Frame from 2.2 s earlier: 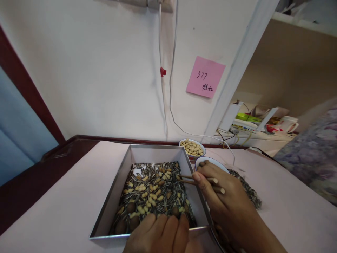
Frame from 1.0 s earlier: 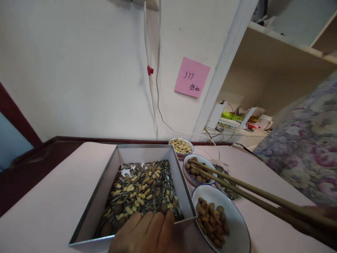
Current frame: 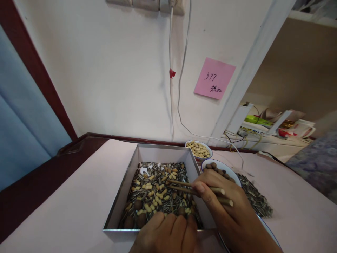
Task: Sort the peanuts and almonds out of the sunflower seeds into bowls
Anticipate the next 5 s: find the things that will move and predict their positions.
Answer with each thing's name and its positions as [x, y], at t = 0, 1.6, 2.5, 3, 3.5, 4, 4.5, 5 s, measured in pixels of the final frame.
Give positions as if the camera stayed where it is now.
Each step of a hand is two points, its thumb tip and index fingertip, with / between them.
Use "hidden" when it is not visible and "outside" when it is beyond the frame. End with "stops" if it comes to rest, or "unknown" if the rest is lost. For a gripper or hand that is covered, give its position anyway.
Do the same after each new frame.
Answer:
pair of wooden chopsticks: [195, 189] [208, 196] [202, 193] [200, 188] [199, 184] [198, 181] [210, 182] [204, 180]
left hand: [191, 225]/[189, 225] [191, 226]/[192, 226] [191, 226]/[191, 224] [186, 224]/[192, 219] stops
right hand: [198, 182]/[199, 201] [209, 194]/[203, 209] [207, 190]/[202, 206] unknown

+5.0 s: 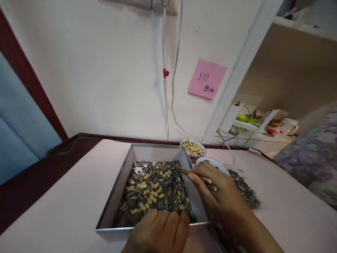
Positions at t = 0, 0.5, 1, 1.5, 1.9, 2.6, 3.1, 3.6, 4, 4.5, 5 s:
pair of wooden chopsticks: [196, 177] [195, 177] [193, 178] [201, 178] [191, 177] [198, 176] [197, 177] [195, 178] [197, 177] [210, 181] [228, 187]
right hand: [191, 174]/[189, 182] [191, 173]/[192, 185] [189, 175]/[188, 185] [200, 172]/[200, 185] [189, 173]/[188, 183] [195, 171]/[195, 182] [193, 172]/[192, 183] [190, 172]/[188, 182] [193, 172]/[194, 183] unknown

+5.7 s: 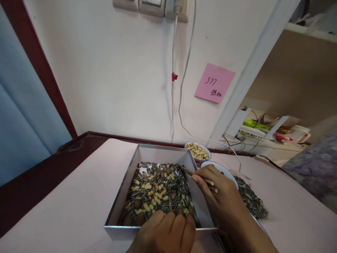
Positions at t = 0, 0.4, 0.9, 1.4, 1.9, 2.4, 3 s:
pair of wooden chopsticks: [199, 178] [199, 179] [203, 181] [205, 180] [203, 179] [204, 180] [206, 181]
right hand: [195, 176]/[192, 181] [194, 176]/[192, 183] [199, 176]/[198, 186] [203, 175]/[201, 185] [200, 175]/[200, 186] [202, 173]/[203, 187] [202, 173]/[203, 186]

